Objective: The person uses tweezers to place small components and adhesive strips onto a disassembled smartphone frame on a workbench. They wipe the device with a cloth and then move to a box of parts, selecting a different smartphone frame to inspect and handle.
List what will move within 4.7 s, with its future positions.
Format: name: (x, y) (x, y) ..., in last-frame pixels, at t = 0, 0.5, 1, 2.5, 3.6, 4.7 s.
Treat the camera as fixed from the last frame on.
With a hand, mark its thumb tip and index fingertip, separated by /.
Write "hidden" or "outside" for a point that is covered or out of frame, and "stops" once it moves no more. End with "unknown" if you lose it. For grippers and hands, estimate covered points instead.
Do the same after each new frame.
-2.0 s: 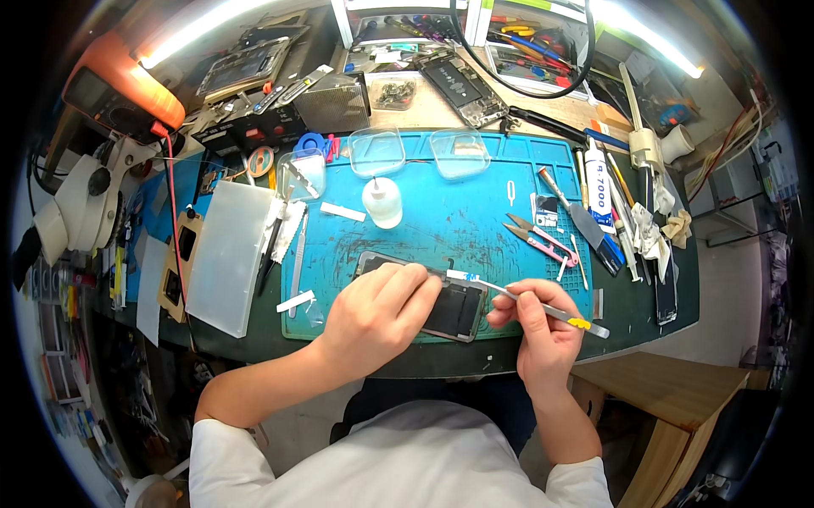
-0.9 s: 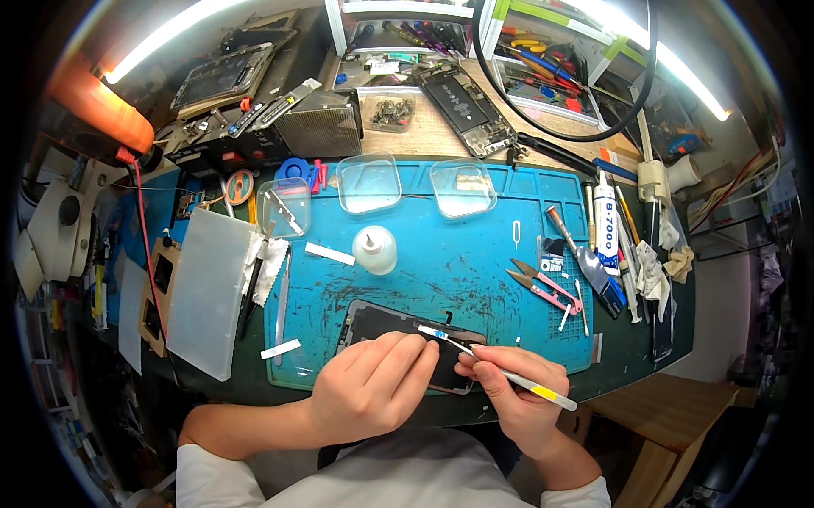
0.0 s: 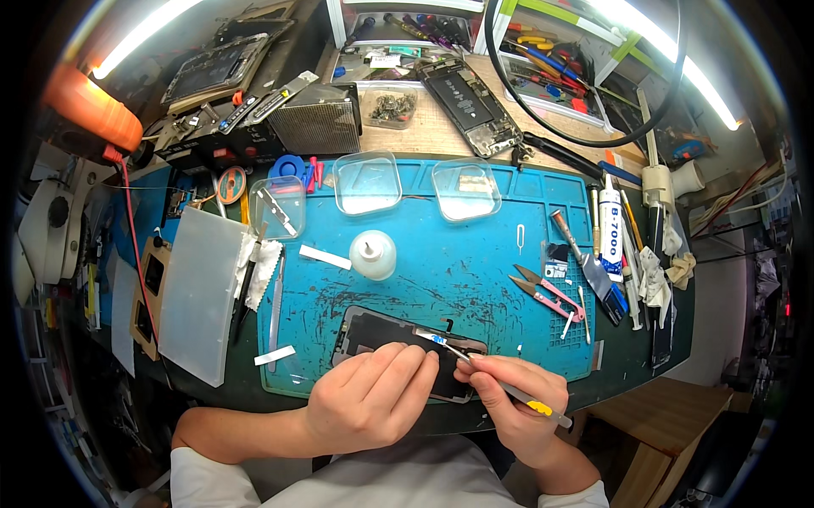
metal tweezers with yellow band: (511, 389) (510, 386) (510, 384) (509, 382) (509, 383) (593, 415)
left hand: (409, 381)/(422, 355) (406, 377)/(429, 355) (408, 379)/(424, 353) (409, 377)/(422, 352) (406, 376)/(419, 350) (412, 359)/(427, 343)
right hand: (470, 377)/(469, 357) (471, 374)/(470, 355) (471, 372)/(470, 353) (471, 370)/(470, 352) (472, 370)/(472, 353) (557, 380)/(570, 369)

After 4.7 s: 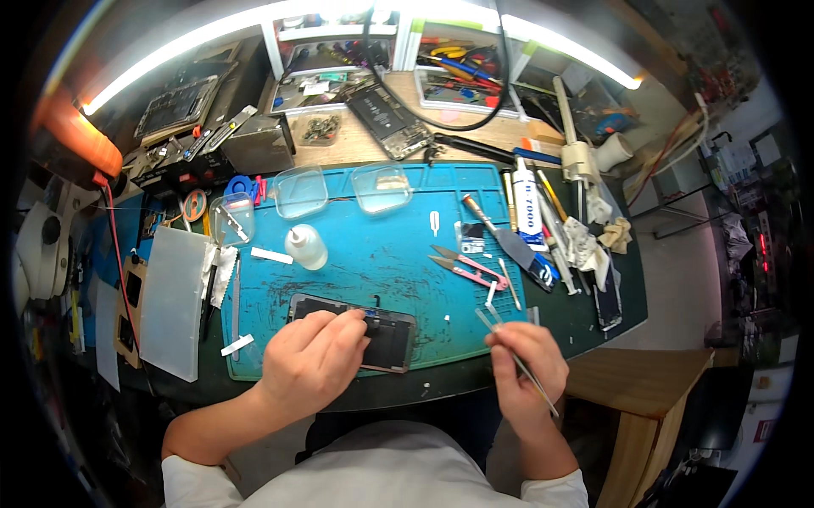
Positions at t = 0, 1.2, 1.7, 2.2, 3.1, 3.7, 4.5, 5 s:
metal tweezers with yellow band: (521, 366) (556, 211) (551, 200) stops
plain metal tweezers: hidden hidden (623, 229) (539, 361) (447, 364) (550, 351) (564, 313) (565, 314)
left hand: (354, 339)/(360, 319) (341, 323)/(367, 298) (335, 322)/(358, 298) (358, 332)/(364, 315) (351, 354)/(360, 329) (344, 343)/(356, 326) (467, 331)/(463, 320) (470, 326)/(461, 308)
right hand: (493, 346)/(499, 332) (561, 235)/(569, 237) (628, 202)/(626, 180) (512, 390)/(506, 295) (423, 362)/(415, 336) (531, 340)/(541, 309) (576, 289)/(565, 269) (589, 213)/(593, 211)

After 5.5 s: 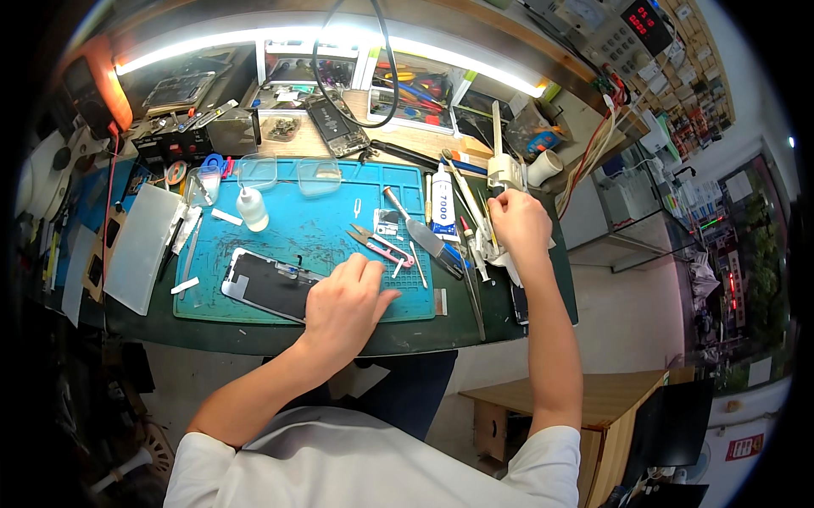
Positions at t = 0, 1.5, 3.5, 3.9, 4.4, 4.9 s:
pink thread snips: (382, 246) (400, 241) (421, 321) stops
thin white adhesive strip: hidden (399, 276) (404, 306) stops
left hand: (390, 296)/(378, 275) (387, 288)/(385, 282) (394, 310)/(386, 311) unknown
right hand: (489, 203)/(497, 206) (407, 246)/(408, 240) (416, 329)/(408, 311) stops

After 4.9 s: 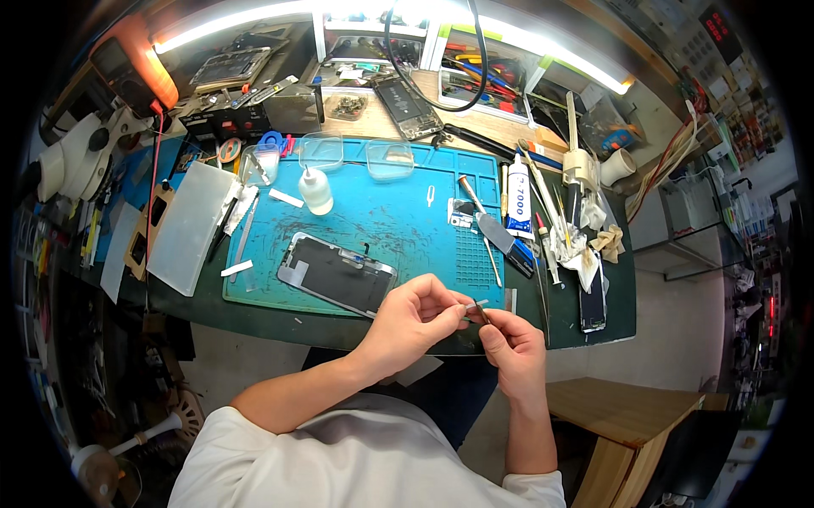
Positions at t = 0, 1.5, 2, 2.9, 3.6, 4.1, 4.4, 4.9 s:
plain metal tweezers: (542, 301) (575, 324) (559, 311) (558, 309) (562, 313) (569, 336) (442, 327) (385, 266)
pink thread snips: (485, 319) (485, 289) stops
thin white adhesive strip: (473, 305) (437, 205) (440, 209) hidden (444, 211) (395, 208) (365, 207) (381, 231)
tiny piece of white adhesive: hidden (484, 275) (484, 275) (482, 278) (488, 278) (529, 285) (398, 282) (372, 264)
left hand: (460, 308)/(453, 309) (458, 292)/(437, 210) (458, 298)/(438, 215) unknown
right hand: (482, 329)/(473, 311) (551, 313)/(547, 281) (530, 307)/(526, 281) (531, 304)/(519, 286) (537, 305)/(526, 288) (570, 322)/(556, 305) (454, 315)/(447, 298) (415, 293)/(412, 287)

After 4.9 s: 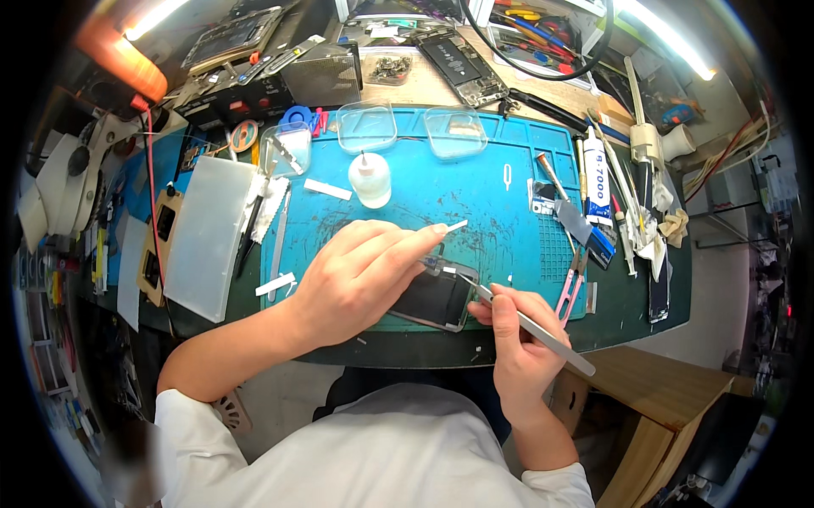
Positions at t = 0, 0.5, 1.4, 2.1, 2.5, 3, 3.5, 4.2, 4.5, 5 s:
plain metal tweezers: (528, 324) (521, 326) (519, 322) (518, 325) (518, 325) (515, 330) (508, 334) (504, 336) stops
thin white adhesive strip: (455, 226) (469, 252) (472, 249) stops
left hand: (407, 268)/(441, 231) (412, 286)/(446, 250) (405, 282)/(450, 244) (396, 277)/(448, 239) (399, 278)/(452, 241) (399, 276)/(452, 238) (402, 279)/(452, 241) (410, 283)/(453, 243) (406, 280)/(452, 241) (400, 279)/(453, 239)
right hand: (497, 298)/(492, 289) (489, 312)/(489, 297) (487, 311)/(488, 295) (481, 312)/(486, 294) (481, 312)/(485, 294) (480, 317)/(486, 298) (475, 316)/(483, 299) (471, 319)/(482, 301) stops

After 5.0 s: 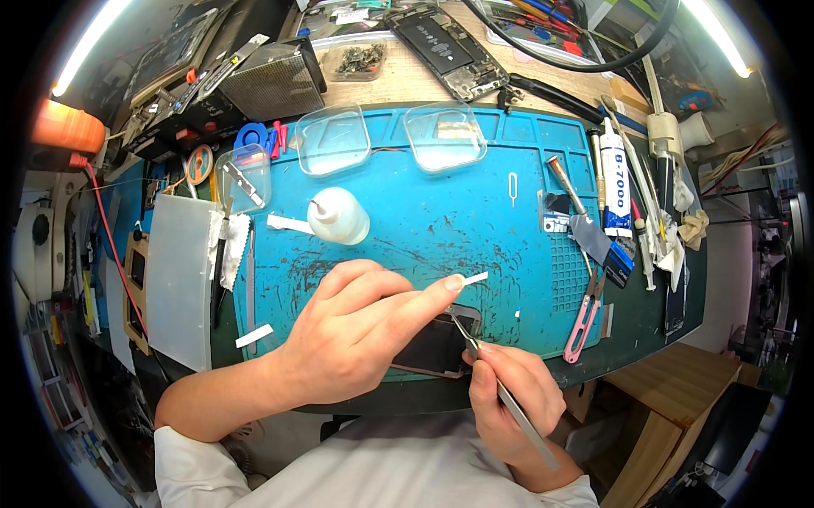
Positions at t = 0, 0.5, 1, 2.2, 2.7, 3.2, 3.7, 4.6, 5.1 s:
plain metal tweezers: (504, 395) (536, 410) (645, 258) (631, 282) (661, 263) (679, 349) (680, 349) (681, 349) (551, 410)
thin white adhesive strip: (474, 278) (460, 273) (430, 290) (347, 279) (379, 349) (424, 336) (223, 342) (186, 367) (186, 367)
left hand: (390, 319)/(448, 281) (380, 310)/(442, 280) (383, 324)/(414, 300) (362, 339)/(341, 299) (376, 380)/(367, 352) (419, 350)/(406, 334) (223, 344)/(224, 342) (164, 357)/(147, 352) (422, 351)/(428, 329)
right hand: (474, 362)/(484, 348) (505, 390)/(525, 368) (632, 269)/(649, 240) (501, 331)/(506, 303) (654, 288)/(664, 274) (647, 333)/(662, 327) (657, 338)/(669, 331) (665, 336)/(675, 317) (501, 379)/(527, 350)

